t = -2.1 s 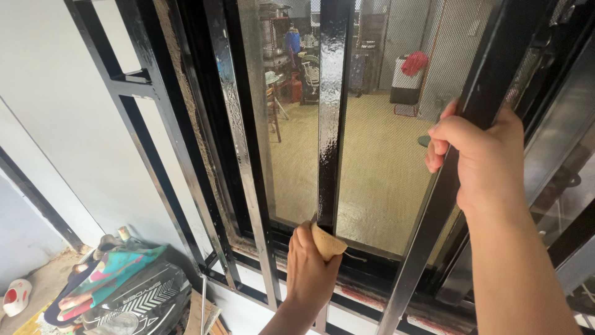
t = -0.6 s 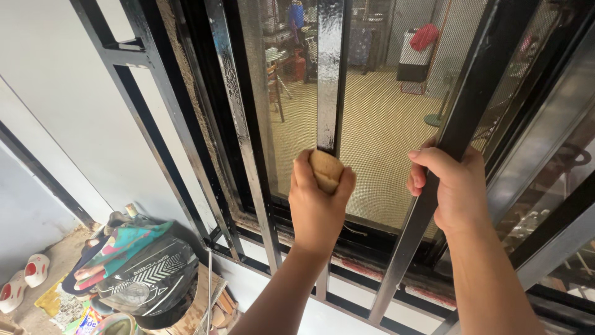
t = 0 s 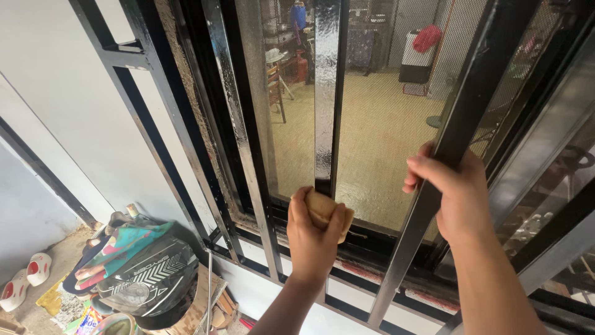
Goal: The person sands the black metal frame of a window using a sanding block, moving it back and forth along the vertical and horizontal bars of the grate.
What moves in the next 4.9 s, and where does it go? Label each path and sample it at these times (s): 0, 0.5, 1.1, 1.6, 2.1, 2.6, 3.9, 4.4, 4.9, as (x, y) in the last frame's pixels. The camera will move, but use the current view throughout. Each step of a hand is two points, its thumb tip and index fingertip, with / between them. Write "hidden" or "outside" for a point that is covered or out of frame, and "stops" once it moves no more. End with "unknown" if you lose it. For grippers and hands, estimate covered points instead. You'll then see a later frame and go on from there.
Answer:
tan sponge block: (326, 213) (326, 169) (327, 225) (321, 232) (323, 186) (320, 231) (322, 259) (323, 277) (290, 290)
left hand: (341, 205)/(311, 187) (352, 165)/(315, 147) (345, 223)/(318, 208) (337, 228)/(312, 210) (348, 184)/(309, 161) (339, 226)/(313, 212) (335, 259)/(312, 242) (333, 279)/(314, 261) (290, 294)/(275, 280)
right hand: (413, 161)/(420, 161) (398, 203)/(407, 209) (399, 197)/(409, 205) (398, 196)/(408, 204) (396, 200)/(407, 211) (394, 202)/(405, 209) (389, 218)/(400, 227) (393, 220)/(401, 225) (377, 233)/(410, 235)

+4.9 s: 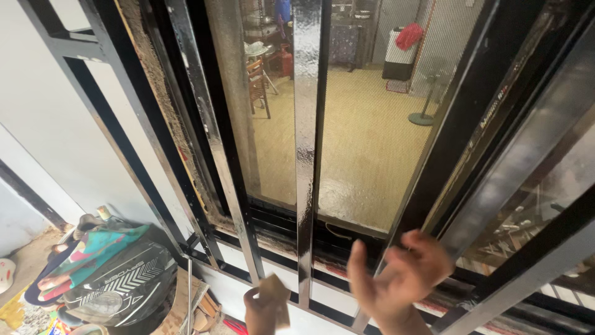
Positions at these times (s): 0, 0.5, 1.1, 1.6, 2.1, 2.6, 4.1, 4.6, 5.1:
tan sponge block: (274, 296) (285, 240) (300, 253) (300, 268) (299, 288) (292, 301) hidden (232, 237) (249, 214)
left hand: (273, 300)/(258, 286) (281, 235)/(274, 211) (307, 261)/(298, 244) (316, 280)/(294, 257) (308, 305)/(293, 280) (294, 309)/(294, 290) (274, 307)/(271, 302) (228, 260)/(232, 243) (263, 226)/(268, 204)
right hand: (362, 243)/(396, 247) (309, 224)/(304, 216) (299, 208)/(298, 204) (290, 214)/(300, 202) (289, 222)/(299, 207) (294, 229)/(299, 222) (303, 238)/(309, 229) (308, 238)/(314, 230) (308, 238)/(315, 232)

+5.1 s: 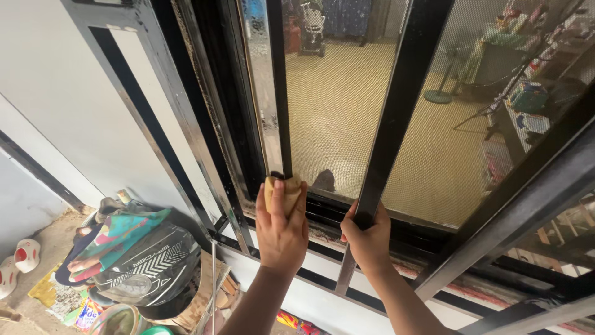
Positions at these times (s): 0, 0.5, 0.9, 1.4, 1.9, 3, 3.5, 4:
tan sponge block: (283, 195) (292, 241) (298, 257) (292, 276) (286, 230) (288, 269) (278, 278) (228, 211)
left hand: (297, 208)/(304, 184) (293, 259)/(302, 236) (295, 288)/(303, 262) (303, 298)/(288, 268) (303, 230)/(273, 214) (306, 279)/(287, 267) (280, 272)/(257, 260) (245, 210)/(197, 206)
right hand: (344, 220)/(352, 213) (348, 217)/(355, 213) (350, 219)/(357, 213) (351, 219)/(359, 212) (350, 223)/(357, 216) (346, 240)/(382, 237) (270, 195)/(296, 157) (275, 179)/(287, 179)

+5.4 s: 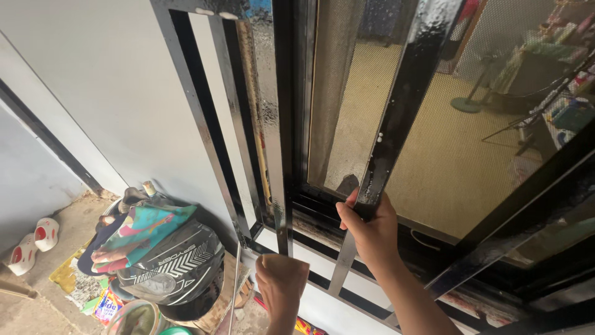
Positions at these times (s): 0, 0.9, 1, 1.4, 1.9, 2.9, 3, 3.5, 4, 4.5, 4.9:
tan sponge block: (283, 263) (289, 259) (291, 260) (270, 276) (267, 231) (285, 258) (283, 252) (290, 279) (236, 308) (201, 334) outside
left hand: (307, 269)/(257, 256) (301, 256)/(281, 261) (299, 260)/(282, 264) (263, 281)/(255, 267) (274, 233)/(272, 221) (287, 268)/(290, 249) (288, 265)/(295, 248) (289, 294)/(300, 274) (225, 313)/(237, 287) outside/(189, 308) outside
right hand: (340, 207)/(350, 203) (344, 212)/(353, 205) (344, 211)/(353, 204) (342, 211)/(351, 205) (343, 210)/(352, 204) (343, 215)/(352, 208) (344, 216)/(353, 210) (341, 216)/(350, 212) (335, 246)/(376, 232) (221, 330)/(215, 309) outside/(186, 328)

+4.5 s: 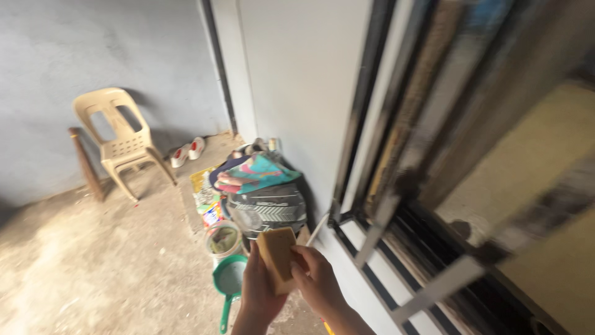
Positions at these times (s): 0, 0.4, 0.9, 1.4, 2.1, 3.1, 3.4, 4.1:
tan sponge block: (278, 259) (233, 266) (239, 274) (243, 281) hidden (224, 249) (241, 224) (348, 176)
left hand: (254, 243)/(278, 235) (239, 266)/(229, 254) (248, 276)/(235, 260) (251, 288)/(249, 275) (259, 289)/(261, 282) (219, 237)/(228, 244) (238, 211)/(244, 218) (353, 156)/(353, 158)
right hand: (293, 265)/(294, 248) (264, 265)/(265, 250) (267, 258)/(267, 244) (275, 277)/(276, 262) (263, 288)/(266, 274) (258, 280)/(261, 264) (270, 266)/(273, 252) (424, 171)/(465, 158)

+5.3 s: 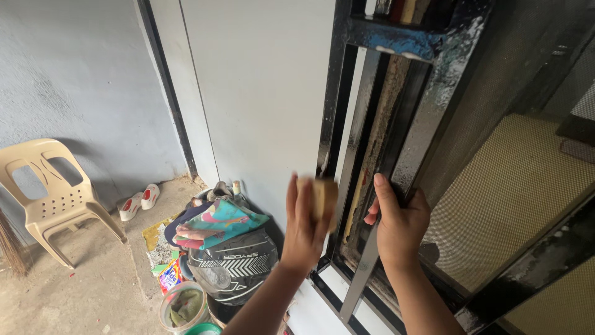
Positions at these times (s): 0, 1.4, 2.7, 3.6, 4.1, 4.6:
tan sponge block: (324, 203) (292, 259) (318, 225) (358, 154) outside outside
left hand: (324, 211)/(306, 180) (276, 251)/(295, 261) (314, 201)/(328, 209) (360, 158)/(351, 103) outside outside
right hand: (379, 177)/(383, 195) (377, 182)/(380, 200) (339, 243)/(359, 219) (365, 174)/(362, 142) unknown

